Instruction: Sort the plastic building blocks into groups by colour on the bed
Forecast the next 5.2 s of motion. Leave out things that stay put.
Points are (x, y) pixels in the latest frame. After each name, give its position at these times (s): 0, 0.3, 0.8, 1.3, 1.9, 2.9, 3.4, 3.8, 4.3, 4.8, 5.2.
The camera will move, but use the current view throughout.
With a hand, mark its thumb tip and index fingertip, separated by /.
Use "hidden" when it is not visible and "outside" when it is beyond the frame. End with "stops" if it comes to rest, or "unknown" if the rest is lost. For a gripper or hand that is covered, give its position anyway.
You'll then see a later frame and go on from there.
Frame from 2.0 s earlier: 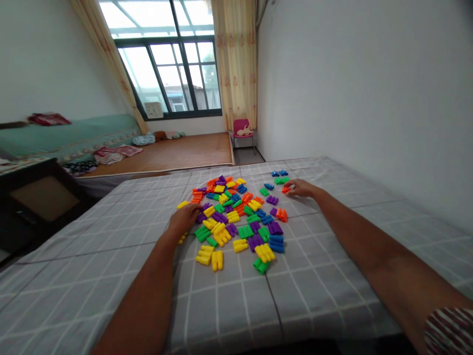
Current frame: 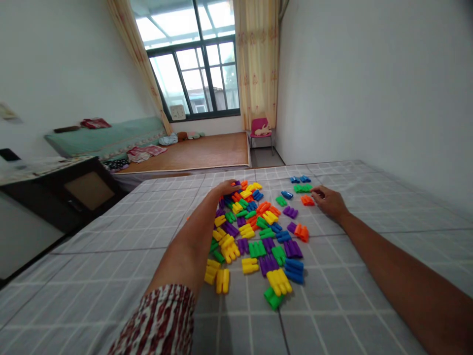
orange building block: hidden (236, 199) (227, 211) (246, 210) (234, 221) (323, 199) (318, 199) stops
orange building block: hidden hidden hidden hidden hidden hidden hidden hidden (246, 219) (331, 196) (332, 199)
left hand: (239, 188)/(238, 184) (234, 205)/(243, 200) (226, 206)/(228, 201) (247, 212)/(250, 203) (217, 211)/(221, 211) (215, 211)/(218, 210) (216, 211)/(219, 211) (215, 212)/(216, 214) (213, 213)/(215, 214) stops
right hand: (313, 194)/(310, 192) (311, 196)/(309, 194) (311, 192)/(310, 190) (267, 221)/(256, 207) (250, 223)/(237, 218) (319, 198)/(318, 196) (316, 198)/(316, 196) (268, 214)/(262, 211) (254, 216)/(252, 210) (332, 201)/(324, 194) (334, 205)/(323, 194)

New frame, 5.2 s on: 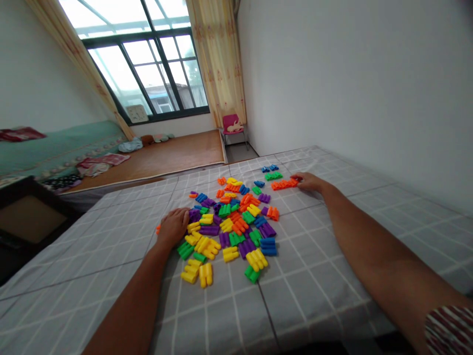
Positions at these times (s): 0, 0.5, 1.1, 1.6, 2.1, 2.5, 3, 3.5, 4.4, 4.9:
green building block: (225, 210) (225, 210) (225, 210) (225, 210) (233, 198) (237, 195) (236, 193) (238, 191) (255, 172) (284, 173)
green building block: (185, 250) (185, 250) (185, 250) (185, 250) (185, 250) (185, 250) (186, 241) (222, 202) (217, 214) (216, 213)
left hand: (189, 213)/(191, 212) (190, 214)/(192, 212) (190, 214)/(193, 212) (191, 215)/(194, 213) (202, 221)/(205, 213) (189, 217)/(189, 205) (189, 246)/(192, 238) (219, 204)/(219, 197) (225, 221)/(224, 207) (221, 219)/(222, 206)
right hand: (299, 187)/(289, 179) (295, 183)/(288, 175) (252, 219)/(243, 212) (235, 214)/(229, 208) (236, 195)/(239, 201) (240, 194)/(236, 193) (240, 195)/(236, 188) (239, 192)/(239, 189) (254, 179)/(254, 174) (283, 175)/(284, 173)

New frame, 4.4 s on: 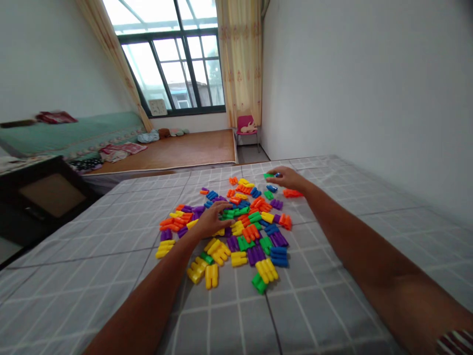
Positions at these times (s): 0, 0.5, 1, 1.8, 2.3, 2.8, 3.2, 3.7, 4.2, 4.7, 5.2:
green building block: (269, 176) (298, 180) (296, 180) stops
green building block: (228, 214) (226, 212) (237, 207) (308, 176) (303, 178) stops
green building block: hidden hidden hidden hidden hidden (243, 242) (243, 242) (243, 242) (243, 242) (242, 227) (236, 209)
left hand: (234, 221)/(235, 207) (231, 219)/(233, 206) (237, 217)/(239, 199) (232, 212)/(236, 201) (226, 208)/(230, 202) (235, 228)/(239, 220) (216, 210)/(216, 209) (198, 202)/(200, 201) (204, 210)/(207, 207) (205, 207)/(209, 205) (236, 213)/(239, 208)
right hand: (268, 182)/(268, 178) (297, 182)/(299, 180) (275, 179)/(271, 177) (311, 178)/(306, 174) (304, 182)/(297, 176) (263, 207)/(257, 205) (256, 205)/(249, 203) (253, 243)/(241, 239) (248, 238)/(239, 234) (247, 234)/(243, 227) (242, 210)/(235, 206)

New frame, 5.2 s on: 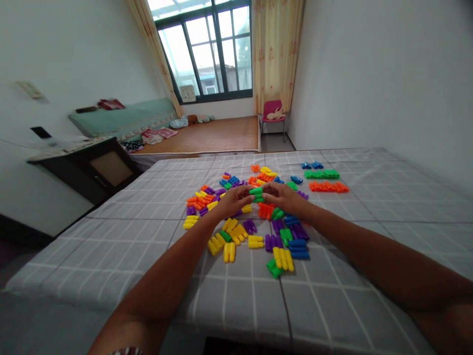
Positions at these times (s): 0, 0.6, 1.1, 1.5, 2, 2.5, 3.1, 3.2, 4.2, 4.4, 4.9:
green building block: (257, 194) (264, 199) (353, 171) (341, 173) stops
blue building block: hidden hidden (278, 181) (278, 181) (278, 181) (278, 181) (279, 181) (279, 180) (306, 160) stops
left hand: (256, 199)/(259, 194) (259, 199)/(260, 187) (244, 189)/(244, 184) (246, 192)/(246, 187) (245, 203)/(249, 196) (237, 198)/(238, 199) (234, 195)/(235, 198) stops
right hand: (263, 197)/(256, 191) (266, 207)/(256, 194) (348, 174)/(350, 166) (342, 178)/(338, 169) (323, 165)/(317, 159) (281, 204)/(276, 200) (280, 184)/(278, 179) (279, 185)/(278, 180) (307, 164)/(305, 158) (306, 167)/(304, 160) (308, 169)/(304, 161)

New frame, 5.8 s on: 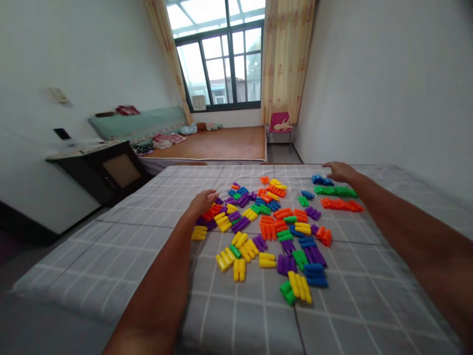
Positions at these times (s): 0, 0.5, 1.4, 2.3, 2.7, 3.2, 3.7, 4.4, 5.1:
blue building block: (242, 191) (242, 191) hidden (338, 182) stops
blue building block: hidden hidden hidden hidden (283, 201) (289, 201) (333, 165) (345, 179) (341, 181)
left hand: (218, 195)/(218, 193) (225, 202)/(230, 199) (225, 200)/(229, 198) (237, 206)/(236, 202) (237, 205)/(236, 201) (237, 205)/(236, 201) (236, 204)/(236, 200) (236, 204)/(235, 201) (230, 201)/(234, 197)
right hand: (327, 176)/(320, 168) (251, 189)/(246, 186) unknown

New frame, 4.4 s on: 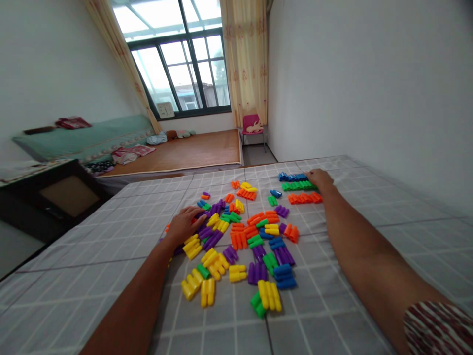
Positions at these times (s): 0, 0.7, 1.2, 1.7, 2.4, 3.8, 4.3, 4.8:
blue building block: hidden (229, 211) (229, 210) (297, 165) (291, 176) hidden hidden hidden
blue building block: hidden hidden hidden hidden (198, 212) (297, 167) (282, 174) (282, 175)
left hand: (205, 217)/(206, 213) (199, 215)/(204, 210) (200, 216)/(204, 210) (199, 216)/(203, 210) (200, 214)/(204, 208) (229, 232)/(237, 224) (230, 232)/(237, 224) (226, 230)/(232, 224)
right hand: (306, 173)/(308, 175) (241, 212)/(237, 211) (233, 212)/(229, 208) (295, 165)/(299, 164) (287, 170)/(288, 171) (294, 171)/(291, 163) (282, 178)/(279, 172) (276, 174)/(270, 167)

